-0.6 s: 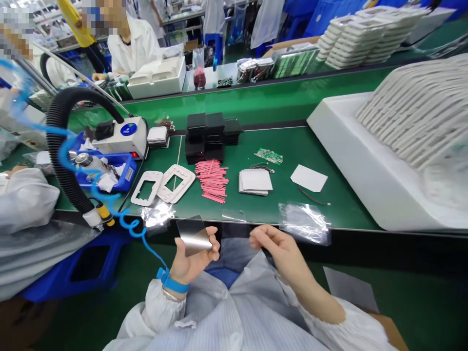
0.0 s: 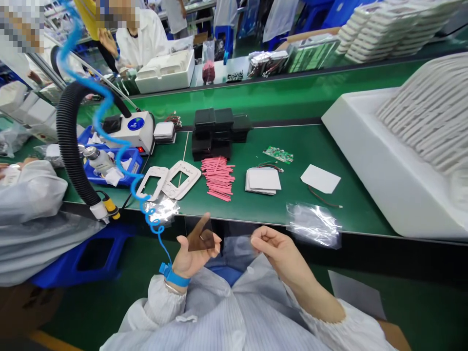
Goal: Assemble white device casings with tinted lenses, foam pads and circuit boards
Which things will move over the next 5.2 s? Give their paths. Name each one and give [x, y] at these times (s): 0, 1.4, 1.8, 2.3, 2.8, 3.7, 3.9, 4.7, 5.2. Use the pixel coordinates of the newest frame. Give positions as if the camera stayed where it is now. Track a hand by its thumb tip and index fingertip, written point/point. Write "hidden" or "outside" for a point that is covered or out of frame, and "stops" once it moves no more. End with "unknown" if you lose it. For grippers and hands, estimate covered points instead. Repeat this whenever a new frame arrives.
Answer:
dark tinted lens: [200, 239] [206, 230] [206, 230] [205, 230] [183, 236] [141, 252] [143, 249] [151, 239] [192, 226]
clear plastic film: hidden hidden hidden hidden hidden [159, 213] [160, 213] [195, 217] [214, 220]
left hand: [180, 236]/[210, 216] [187, 216]/[209, 208] [188, 217]/[210, 208] [204, 223]/[208, 208] [192, 236]/[176, 211] [136, 235]/[144, 231] [148, 233]/[150, 223] [138, 223]/[153, 211] [168, 209]/[196, 202]
right hand: [250, 238]/[255, 243] [213, 231]/[216, 235] [213, 230]/[217, 235] [224, 220]/[225, 229] [194, 247]/[198, 257] [166, 215]/[171, 218] [166, 205]/[166, 208] [200, 204]/[204, 201] [219, 211]/[220, 212]

